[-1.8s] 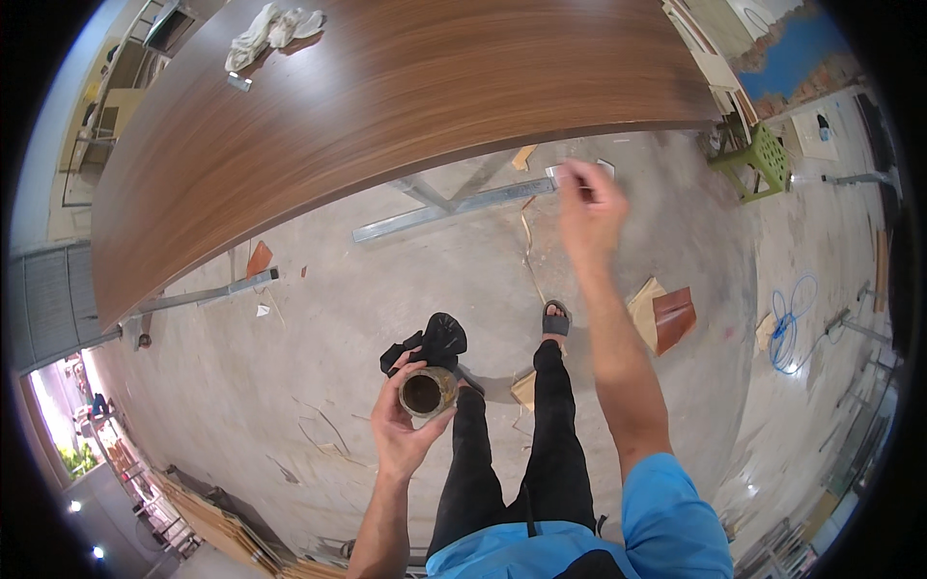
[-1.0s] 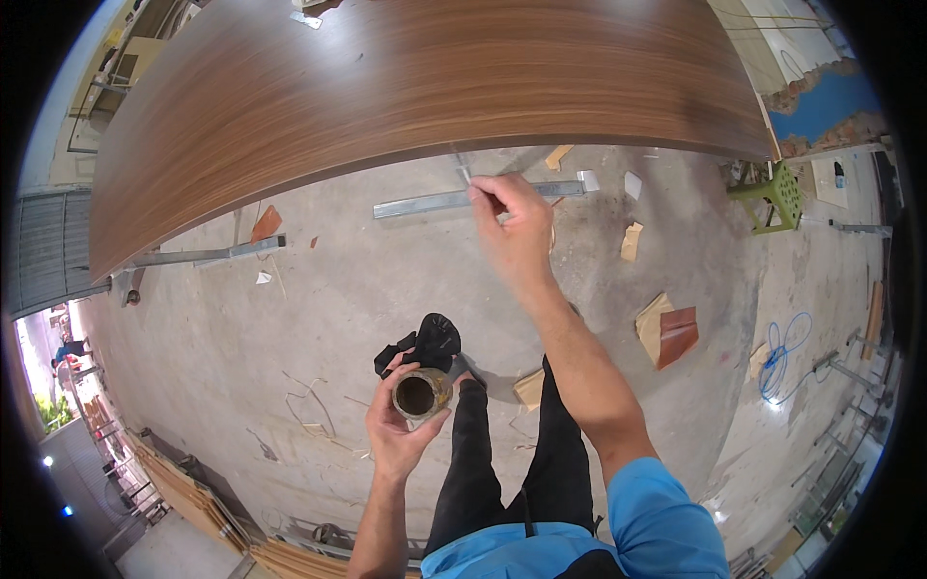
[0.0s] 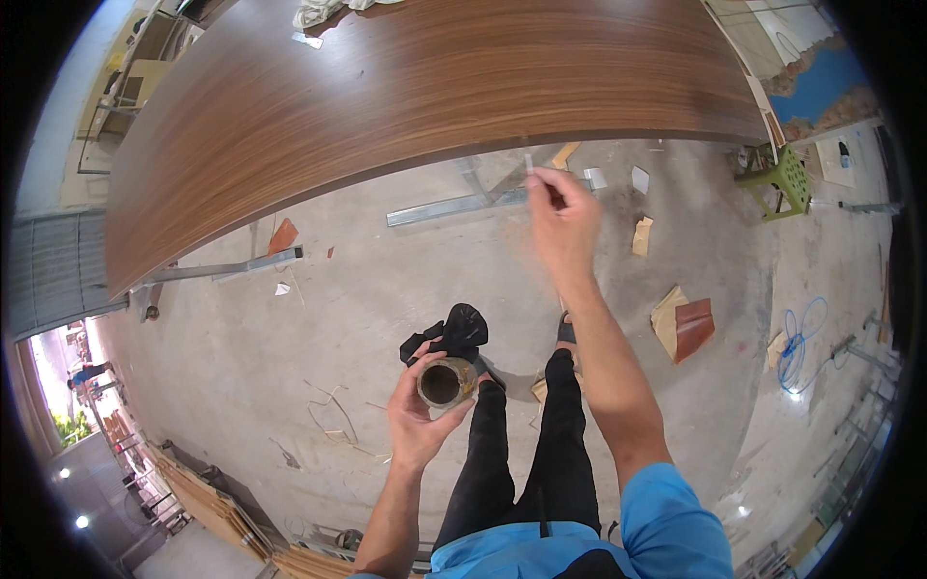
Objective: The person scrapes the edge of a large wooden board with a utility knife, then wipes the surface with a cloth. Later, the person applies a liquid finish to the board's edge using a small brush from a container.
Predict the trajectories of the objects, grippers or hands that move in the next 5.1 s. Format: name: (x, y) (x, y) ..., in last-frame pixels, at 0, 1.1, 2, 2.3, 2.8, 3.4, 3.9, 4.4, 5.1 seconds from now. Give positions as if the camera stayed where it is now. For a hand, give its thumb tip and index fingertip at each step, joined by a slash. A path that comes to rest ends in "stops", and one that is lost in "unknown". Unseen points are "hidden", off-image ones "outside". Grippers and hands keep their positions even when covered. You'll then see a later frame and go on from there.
small glass jar of brown finish: (445, 382) (501, 366) (544, 352) (548, 350) (541, 351) (493, 369) (425, 393) (403, 395) (405, 391)
small thin brush: (529, 162) (648, 151) (731, 153) (741, 153) (729, 152) (642, 147) (514, 157) (472, 163) (512, 154)
black cloth: (453, 334) (521, 315) (567, 301) (570, 301) (561, 300) (504, 316) (428, 345) (405, 351) (406, 346)
left hand: (472, 404)/(443, 354) (521, 390)/(499, 334) (564, 378)/(546, 321) (566, 377)/(549, 320) (559, 378)/(543, 319) (518, 391)/(491, 338) (454, 411)/(419, 368) (430, 411)/(396, 370) unknown
right hand: (522, 183)/(521, 174) (666, 166)/(666, 157) (737, 170)/(738, 164) (743, 167)/(745, 162) (735, 168)/(736, 161) (625, 170)/(627, 164) (500, 180)/(501, 173) (473, 176)/(471, 168) (499, 176)/(499, 168)

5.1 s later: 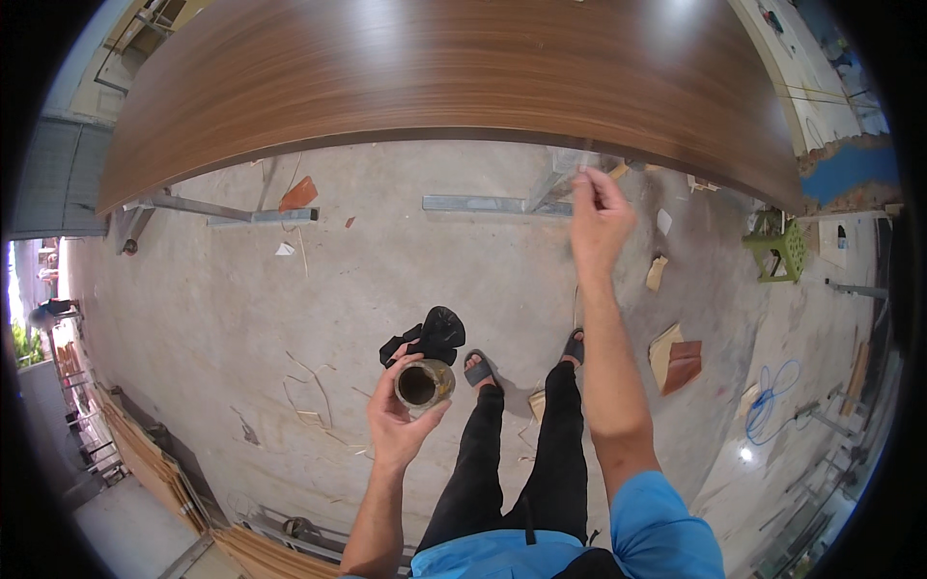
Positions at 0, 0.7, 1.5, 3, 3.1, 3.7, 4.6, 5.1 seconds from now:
small glass jar of brown finish: (423, 387) (426, 383) (377, 372) (343, 374) (346, 373) (408, 348) (421, 347) (515, 316)
small thin brush: (585, 159) (485, 160) (522, 160) (655, 184) (641, 185) (619, 126) (570, 31) hidden
black cloth: (433, 336) (436, 331) (394, 326) (365, 331) (369, 329) (440, 303) (423, 296) (546, 234)
right hand: (567, 177)/(567, 169) (508, 181)/(508, 178) (527, 177)/(522, 171) (650, 196)/(650, 192) (639, 194)/(638, 191) (672, 199)/(673, 196) (566, 37)/(560, 30) (559, 230)/(562, 227)

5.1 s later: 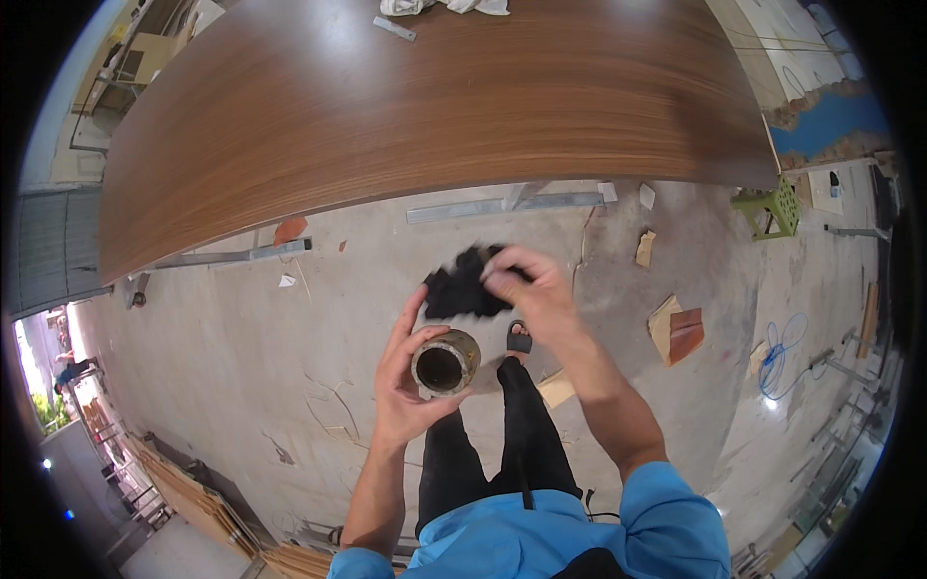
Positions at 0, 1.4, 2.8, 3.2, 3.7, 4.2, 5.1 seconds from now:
small glass jar of brown finish: (445, 363) (460, 377) (312, 396) (277, 366) (262, 345) (275, 342) (280, 367)
small thin brush: hidden hidden (283, 335) (299, 311) (249, 354) (274, 352) (408, 196)
black cloth: (468, 285) (718, 177) (295, 353) (278, 320) (242, 312) (255, 309) (275, 335)
left hand: (472, 387)/(445, 328) (482, 404)/(464, 352) (327, 417)/(308, 374) (289, 385)/(271, 344) (271, 362)/(251, 328) (284, 359)/(264, 325) (293, 384)/(278, 350)
right hand: (480, 279)/(482, 276) (674, 175)/(674, 175) (289, 353)/(287, 352) (299, 322)/(300, 317) (264, 374)/(253, 365) (284, 363)/(283, 357) (405, 216)/(408, 208)

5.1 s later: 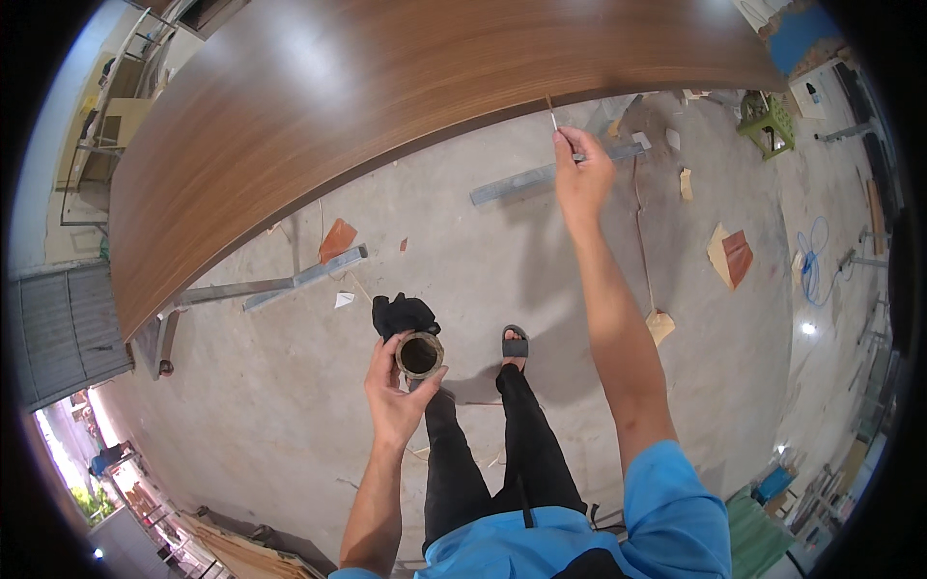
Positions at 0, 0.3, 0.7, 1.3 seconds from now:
small glass jar of brown finish: (419, 356) (407, 360) (395, 367) (395, 368)
small thin brush: (553, 119) (539, 129) (546, 122) (450, 160)
black cloth: (404, 316) (391, 319) (380, 326) (380, 325)
left hand: (442, 372)/(412, 334) (431, 376)/(400, 338) (422, 381)/(389, 344) (419, 386)/(387, 345)
right hand: (553, 139)/(554, 132) (535, 146)/(535, 138) (536, 142)/(538, 136) (476, 163)/(476, 154)

